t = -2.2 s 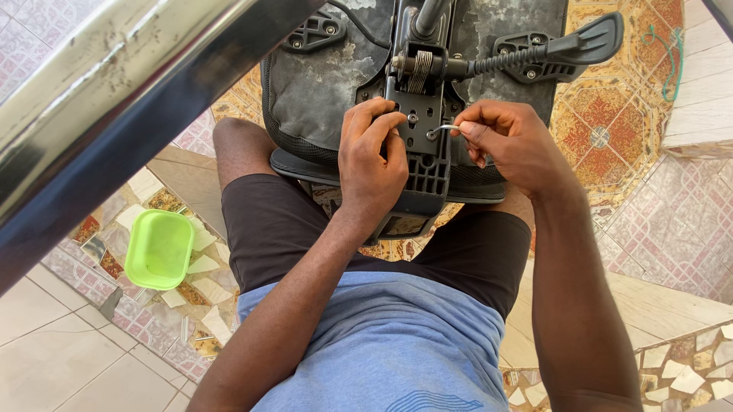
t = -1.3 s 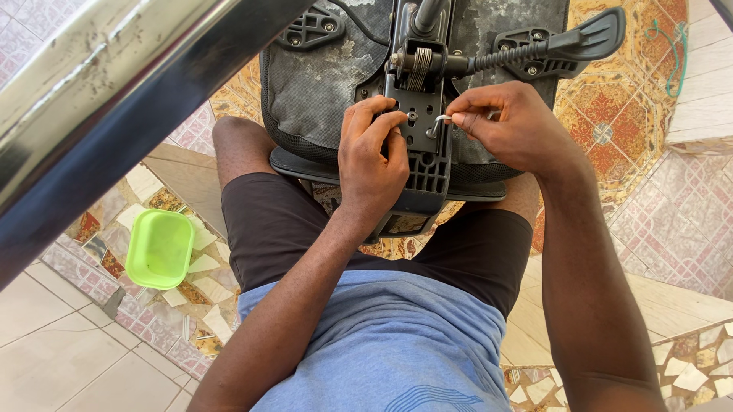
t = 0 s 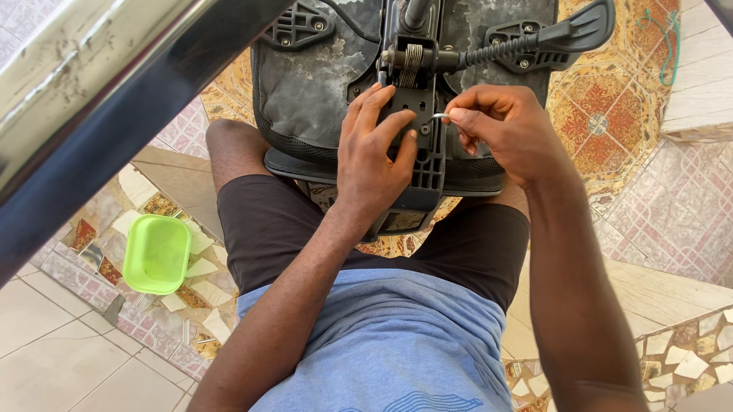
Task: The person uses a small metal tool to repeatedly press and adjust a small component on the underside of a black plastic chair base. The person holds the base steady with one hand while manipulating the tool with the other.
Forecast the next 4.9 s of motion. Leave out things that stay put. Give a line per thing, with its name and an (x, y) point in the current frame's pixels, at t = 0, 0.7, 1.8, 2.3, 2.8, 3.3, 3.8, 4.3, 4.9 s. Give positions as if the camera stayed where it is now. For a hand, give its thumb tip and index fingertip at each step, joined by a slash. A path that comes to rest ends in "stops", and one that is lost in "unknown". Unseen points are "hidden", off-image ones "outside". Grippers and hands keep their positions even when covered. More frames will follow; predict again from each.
silver L-shaped hex key: (442, 116) (438, 115) (434, 115) (436, 115) (435, 111) (433, 118) (426, 127) (396, 119) (397, 115)
left hand: (409, 131)/(408, 116) (414, 138)/(419, 125) (376, 124)/(388, 113) (375, 126)/(387, 115) (376, 126)/(387, 116) (376, 126)/(388, 118) (369, 127)/(381, 114) (364, 131)/(374, 109) (370, 127)/(385, 119)
right hand: (454, 111)/(447, 118) (444, 109)/(441, 114) (441, 105)/(431, 112) (441, 105)/(428, 116) (441, 107)/(430, 113) (439, 116)/(432, 114) (422, 135)/(425, 161) (402, 131)/(388, 128) (407, 114)/(400, 113)

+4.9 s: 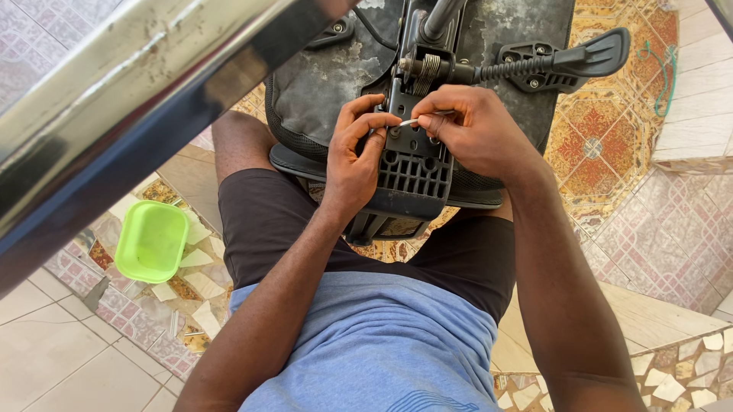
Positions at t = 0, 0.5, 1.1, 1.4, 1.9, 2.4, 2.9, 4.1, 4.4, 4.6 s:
silver L-shaped hex key: (410, 121) (408, 121) (407, 123) (391, 146) (378, 143) (372, 122) (407, 140) (416, 113) (418, 129) (416, 127)
left hand: (382, 131)/(397, 124) (388, 131)/(399, 125) (385, 131)/(397, 123) (386, 130)/(394, 123) (390, 146)/(393, 126) (376, 127)/(377, 117) (382, 133)/(397, 147) (394, 148)/(397, 121) (392, 146)/(394, 122) (395, 141)/(394, 122)
right hand: (420, 121)/(413, 120) (419, 116)/(412, 119) (418, 126)/(413, 130) (392, 130)/(385, 144) (384, 139)/(378, 145) (423, 130)/(421, 129) (430, 153)/(420, 152) (440, 105)/(432, 109) stops

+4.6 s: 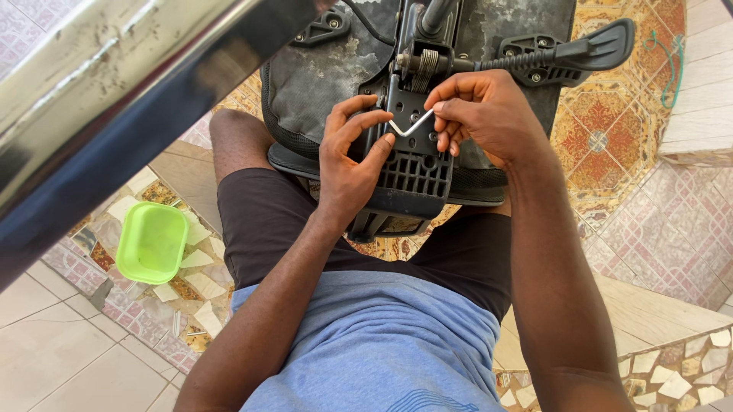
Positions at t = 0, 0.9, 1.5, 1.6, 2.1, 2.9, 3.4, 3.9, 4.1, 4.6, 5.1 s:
silver L-shaped hex key: (413, 126) (415, 109) (413, 113) (412, 110) (416, 125) (377, 156) (383, 87) (392, 87) (383, 89) (392, 69) (444, 112)
left hand: (392, 140)/(391, 120) (403, 131)/(397, 122) (394, 143)/(395, 127) (395, 143)/(396, 127) (395, 143)/(394, 127) (390, 134)/(395, 125) (388, 131)/(377, 102) (393, 136)/(391, 118) (395, 138)/(392, 124) (396, 142)/(391, 127) (382, 137)/(387, 110)
right hand: (437, 105)/(428, 108) (437, 86)/(427, 87) (435, 89)/(426, 93) (432, 88)/(422, 91) (440, 125)/(437, 134) (383, 157)/(378, 133) (384, 100)/(396, 126) (390, 106)/(395, 124) (390, 108)/(394, 123) (404, 87)/(399, 106) (440, 102)/(439, 89)

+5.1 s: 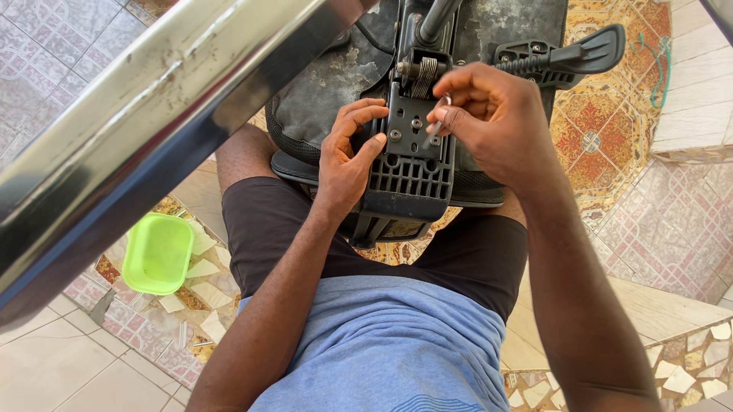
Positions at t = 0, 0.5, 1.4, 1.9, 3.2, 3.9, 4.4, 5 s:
silver L-shaped hex key: (442, 114) (405, 122) (399, 130) (392, 107) (409, 164) (415, 116) (412, 167) (402, 126)
left hand: (383, 140)/(387, 114) (386, 140)/(390, 120) (386, 141)/(393, 130) stops
right hand: (438, 105)/(437, 92) (405, 123)/(405, 120) (404, 123)/(398, 125) (396, 106)/(398, 97) (401, 135)/(404, 141) (403, 130)/(398, 122) (399, 132)/(402, 139) (402, 132)/(401, 125)

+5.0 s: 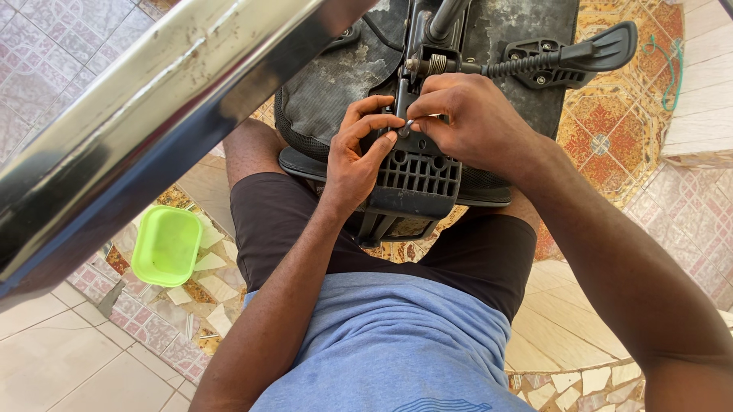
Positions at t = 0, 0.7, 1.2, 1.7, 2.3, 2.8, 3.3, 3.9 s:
silver L-shaped hex key: (412, 122) (414, 118) (416, 115) hidden hidden (409, 107) (408, 122) hidden
right hand: (412, 129)/(411, 122) (407, 126)/(415, 138) (420, 118)/(413, 111) (412, 123)/(408, 125) (415, 129)/(413, 128) (411, 110)/(409, 93) (410, 128)/(408, 123) (414, 128)/(418, 131)

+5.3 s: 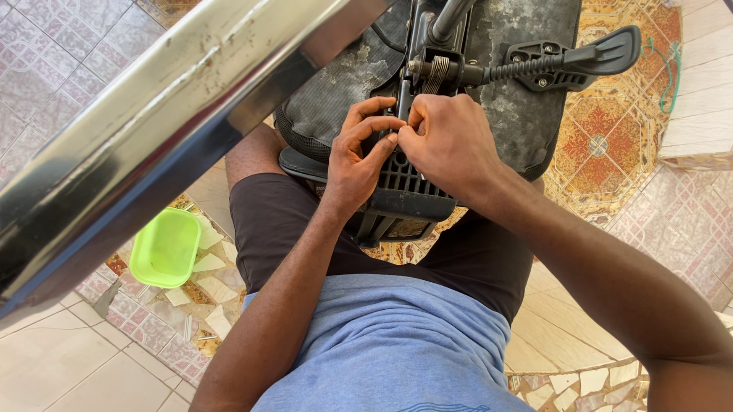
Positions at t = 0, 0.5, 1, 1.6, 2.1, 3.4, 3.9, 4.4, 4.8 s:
silver L-shaped hex key: (421, 173) (409, 124) (413, 144) (418, 169) (415, 124) (408, 129) (405, 122) (402, 114) (400, 108)
right hand: (406, 129)/(416, 134) (412, 125)/(414, 125) (417, 129)/(405, 128) (408, 131)/(417, 140) (413, 131)/(410, 128) (412, 130)/(411, 131) (417, 129)/(402, 130) (407, 128)/(419, 132) (412, 103)/(422, 110)

